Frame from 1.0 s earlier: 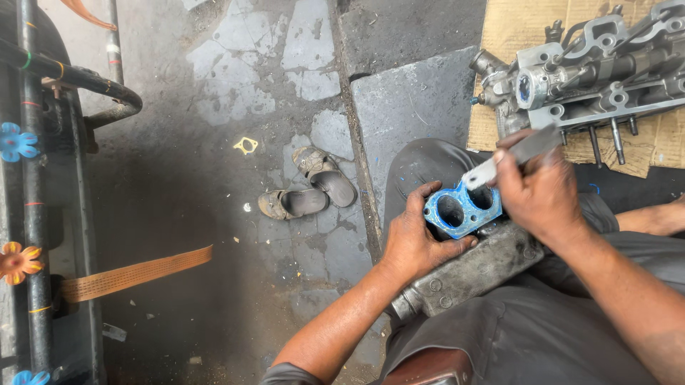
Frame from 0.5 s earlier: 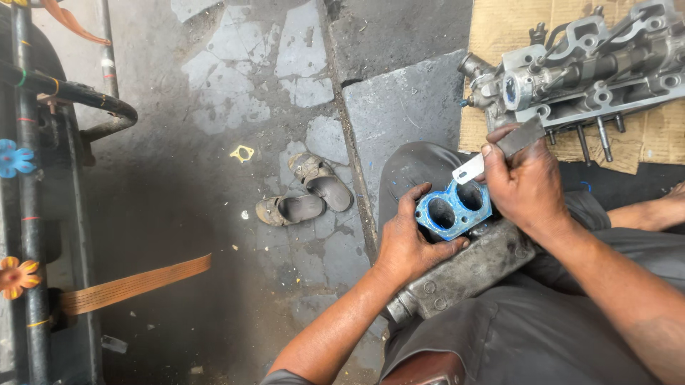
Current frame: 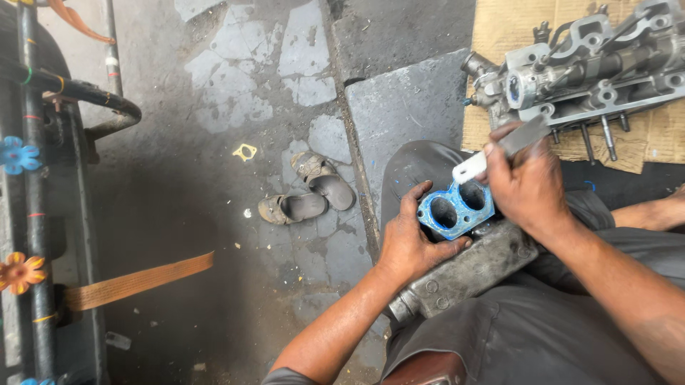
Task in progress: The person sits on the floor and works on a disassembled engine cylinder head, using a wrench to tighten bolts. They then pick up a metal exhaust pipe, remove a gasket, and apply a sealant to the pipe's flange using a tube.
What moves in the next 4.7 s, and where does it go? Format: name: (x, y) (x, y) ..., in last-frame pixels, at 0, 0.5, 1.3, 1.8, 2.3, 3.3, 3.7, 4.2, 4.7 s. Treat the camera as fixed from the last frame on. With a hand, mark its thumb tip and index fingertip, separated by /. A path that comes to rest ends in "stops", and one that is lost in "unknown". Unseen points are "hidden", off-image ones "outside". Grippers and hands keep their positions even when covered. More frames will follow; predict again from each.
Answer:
flat metal scraper blade: (501, 150) (493, 159) (514, 161) (511, 156) (482, 158) (478, 160) (479, 154) (500, 181) (498, 195)
left hand: (466, 244)/(421, 182) (465, 245)/(418, 180) (466, 244)/(419, 178) (466, 245)/(428, 187) (464, 242)/(422, 192) (464, 241)/(422, 190) (467, 243)/(424, 189) (466, 240)/(413, 172) (465, 239)/(413, 169)
right hand: (480, 157)/(486, 146) (482, 162)/(490, 147) (486, 168)/(493, 158) (499, 155)/(495, 156) (506, 121)/(480, 167) (494, 111)/(478, 153) (501, 116)/(479, 150) (525, 158)/(495, 177) (487, 183)/(480, 182)

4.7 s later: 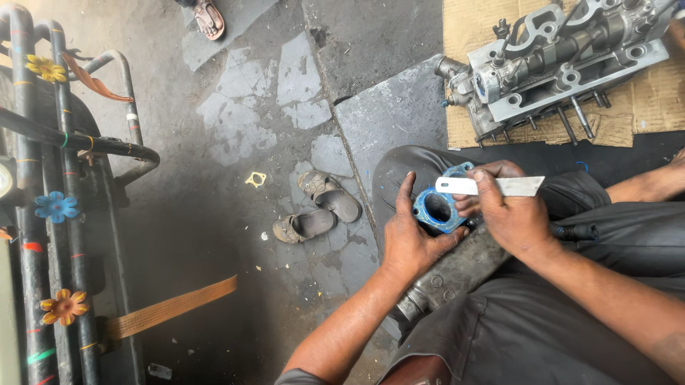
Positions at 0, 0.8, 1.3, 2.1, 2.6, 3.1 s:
flat metal scraper blade: (490, 186) (498, 183) (512, 185) (502, 186) (489, 182) (492, 179)
right hand: (477, 176)/(471, 176) (477, 181)/(476, 178) (496, 177)/(496, 175) (484, 179)/(485, 178) (471, 175)/(473, 175) (475, 175)/(477, 175)

